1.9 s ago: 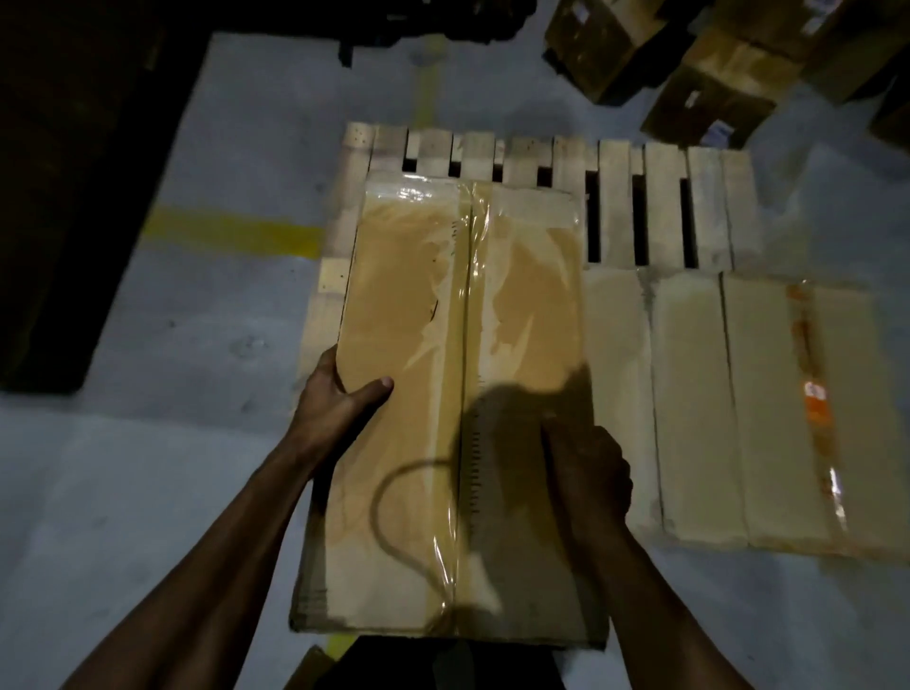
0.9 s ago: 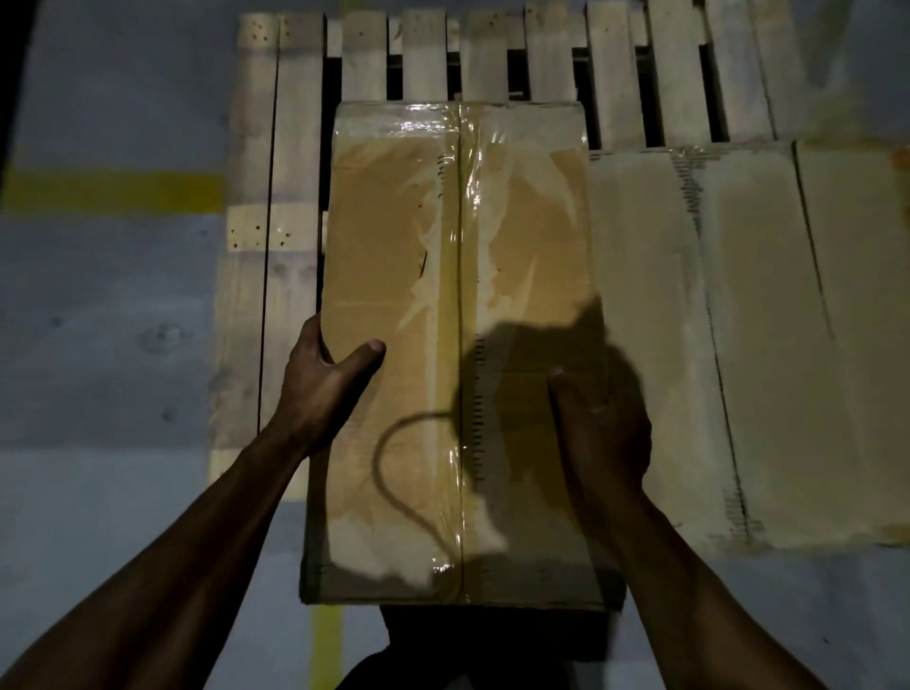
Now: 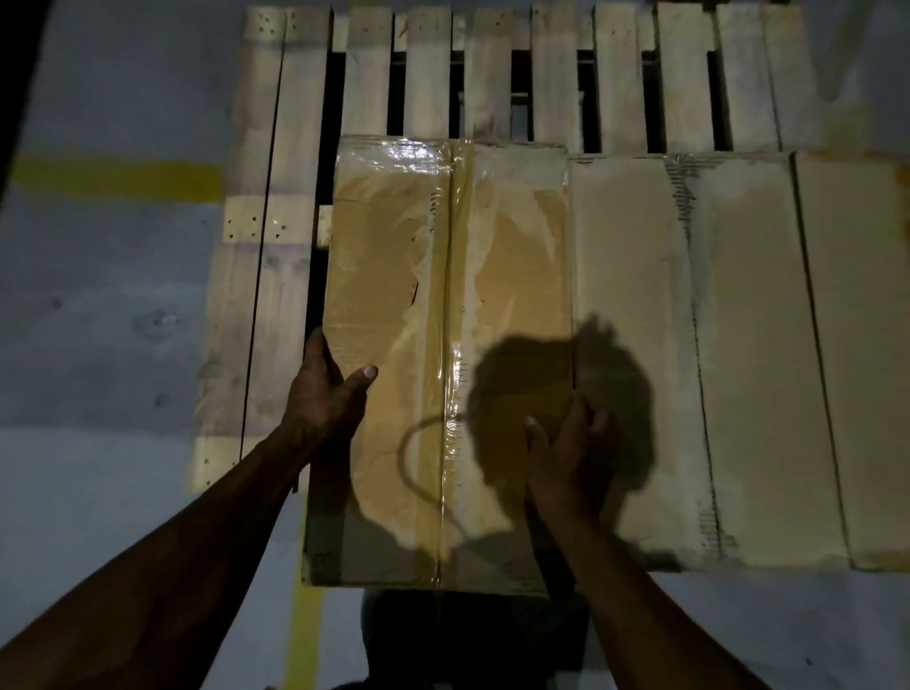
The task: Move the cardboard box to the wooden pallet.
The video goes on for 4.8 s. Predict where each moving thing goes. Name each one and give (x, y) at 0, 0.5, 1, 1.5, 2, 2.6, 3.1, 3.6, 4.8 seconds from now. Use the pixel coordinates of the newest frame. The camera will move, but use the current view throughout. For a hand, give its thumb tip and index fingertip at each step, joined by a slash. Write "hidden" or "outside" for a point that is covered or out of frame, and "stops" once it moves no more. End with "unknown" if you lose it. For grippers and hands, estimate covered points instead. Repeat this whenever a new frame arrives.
cardboard box with yellowish tape: (448, 356) (446, 371) (442, 371) (440, 390) (443, 392) (442, 386) (442, 384) (440, 388) hidden
left hand: (375, 366)/(337, 322) (374, 372)/(336, 330) (381, 440)/(324, 380) (372, 594)/(320, 489) (356, 584)/(328, 494) (348, 569)/(329, 487) stops
right hand: (528, 421)/(572, 396) (533, 421)/(583, 394) (516, 482)/(560, 424) (530, 598)/(561, 510) (540, 598)/(568, 514) (547, 593)/(564, 509) (522, 612)/(560, 526) (525, 605)/(554, 523) unknown

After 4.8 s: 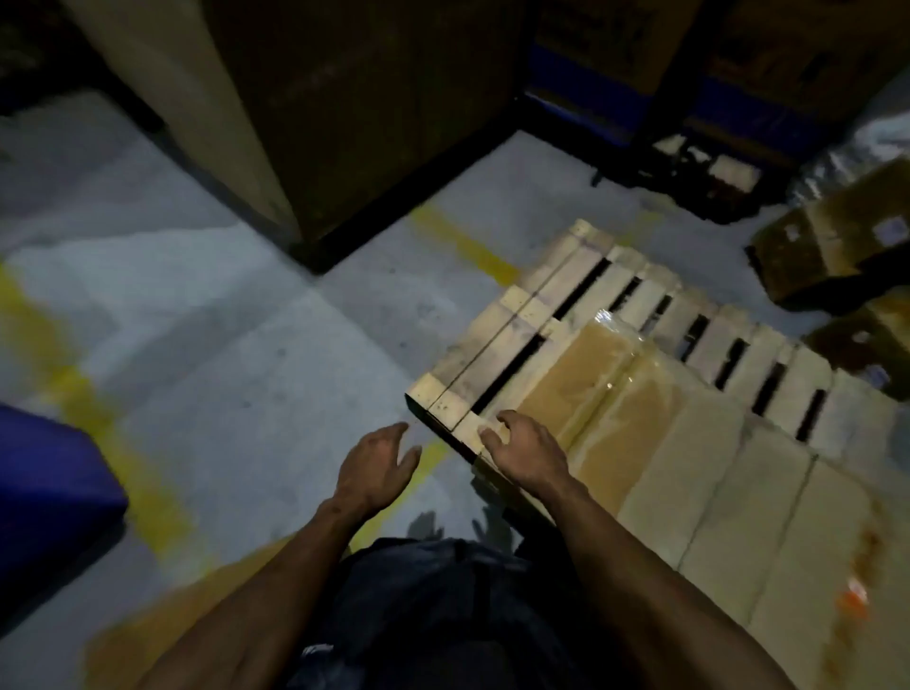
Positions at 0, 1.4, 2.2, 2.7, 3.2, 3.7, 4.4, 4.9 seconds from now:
Flipkart cardboard box with white label: hidden outside outside outside outside outside (103, 665) (235, 344)
left hand: (417, 446)/(400, 423) outside outside outside outside outside outside (97, 377)/(144, 415)
right hand: (482, 425)/(499, 412) outside/(229, 653) outside outside outside outside (155, 560)/(193, 521) (298, 287)/(324, 286)

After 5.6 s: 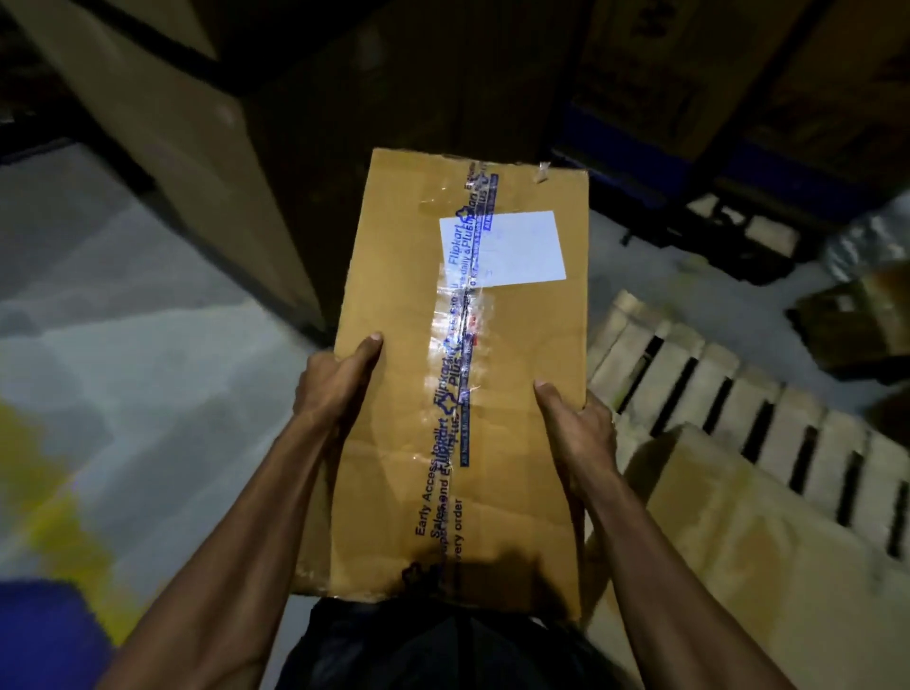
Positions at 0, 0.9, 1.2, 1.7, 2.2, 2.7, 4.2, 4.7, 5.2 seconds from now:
Flipkart cardboard box with white label: (462, 377) (571, 342) (605, 347) (617, 378) (583, 449) (578, 465) (578, 473) stops
left hand: (380, 326)/(364, 359) (527, 270)/(506, 288) (565, 290)/(540, 309) (582, 337)/(554, 345) (553, 415)/(529, 405) (548, 437)/(524, 421) (536, 444)/(528, 427) (534, 449)/(524, 429) (541, 478)/(535, 435)
right hand: (547, 380)/(556, 386) (650, 364)/(653, 384) (668, 367)/(669, 393) (663, 404)/(659, 426) (620, 476)/(627, 495) (611, 499)/(636, 520) (601, 521)/(634, 537) (600, 529)/(632, 541) (583, 558)/(625, 553)

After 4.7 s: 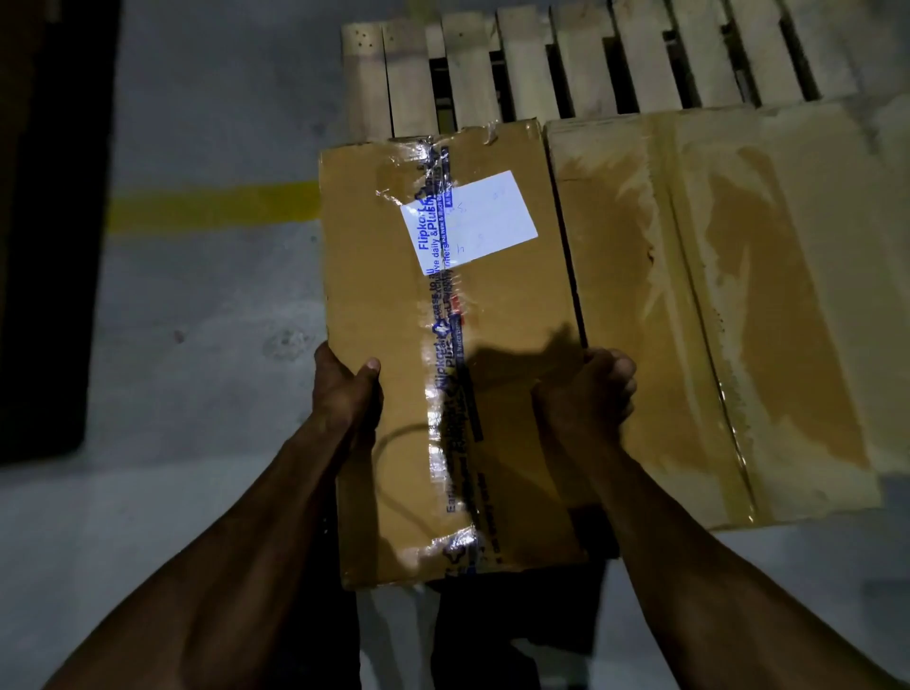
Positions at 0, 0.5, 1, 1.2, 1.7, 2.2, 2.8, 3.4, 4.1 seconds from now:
Flipkart cardboard box with white label: (452, 349) (456, 350) (452, 371) (451, 380) (462, 375) (465, 334) (465, 334) (465, 334) hidden
left hand: (373, 358)/(340, 340) (411, 394)/(352, 340) (430, 554)/(377, 444) (430, 576)/(378, 450) (425, 559)/(378, 450) (539, 609)/(506, 573) unknown
right hand: (541, 380)/(590, 356) (550, 441)/(595, 383) (547, 579)/(585, 469) (582, 548)/(578, 470) (577, 528)/(582, 485) (662, 686)/(663, 643) outside unknown

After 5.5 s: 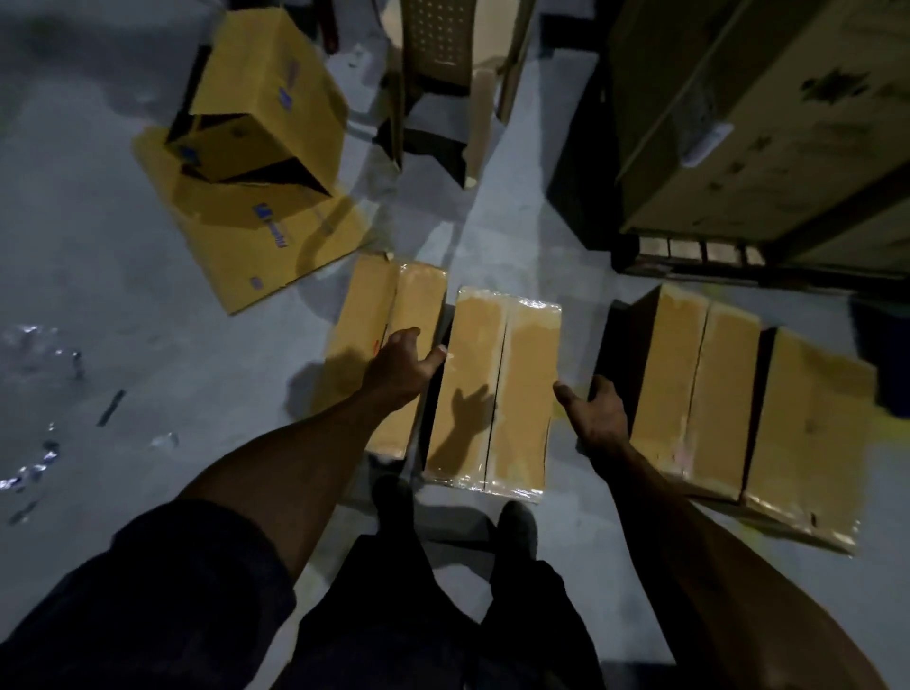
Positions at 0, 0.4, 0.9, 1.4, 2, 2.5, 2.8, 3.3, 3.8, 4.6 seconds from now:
cardboard box with clear tape: (495, 394) (495, 394) (495, 390) (496, 398) (552, 399) (663, 358) (724, 372) (714, 522) outside outside
left hand: (444, 347)/(415, 335) (473, 360)/(448, 353) (467, 375)/(452, 366) (468, 383)/(444, 388) (537, 351)/(487, 356) (651, 295)/(575, 294) (724, 277)/(663, 282) (777, 397)/(698, 378) outside unknown
right hand: (551, 373)/(590, 377) (550, 387)/(582, 388) (525, 402)/(547, 402) (529, 408)/(539, 414) (615, 400)/(620, 414) (783, 387)/(768, 403) (860, 449)/(840, 463) outside outside unknown

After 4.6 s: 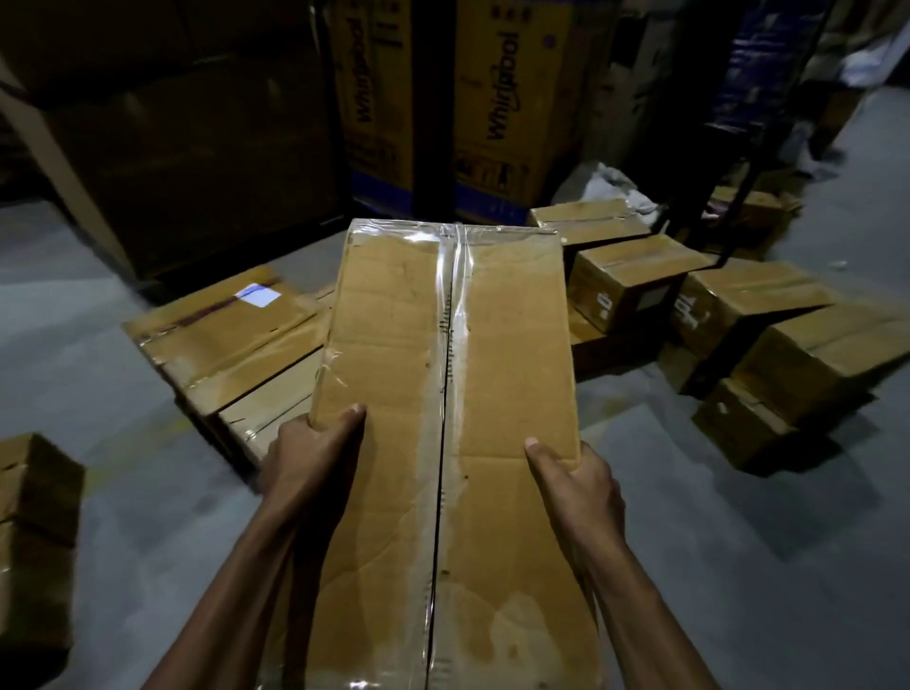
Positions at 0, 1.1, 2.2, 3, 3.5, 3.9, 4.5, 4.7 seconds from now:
cardboard box with clear tape: (444, 452) (600, 253) (553, 193) (508, 189) (490, 185) (460, 171) (423, 128) (411, 118)
left hand: (359, 399)/(340, 435) (557, 227)/(542, 255) (529, 176)/(516, 205) (479, 185)/(480, 202) (459, 179)/(449, 201) (438, 155)/(430, 184) (396, 124)/(395, 140) (386, 113)/(385, 129)
right hand: (530, 435)/(548, 442) (644, 234)/(645, 245) (572, 173)/(569, 187) (525, 168)/(522, 181) (509, 160)/(506, 177) (470, 156)/(470, 167) (436, 112)/(438, 122) (424, 105)/(427, 112)

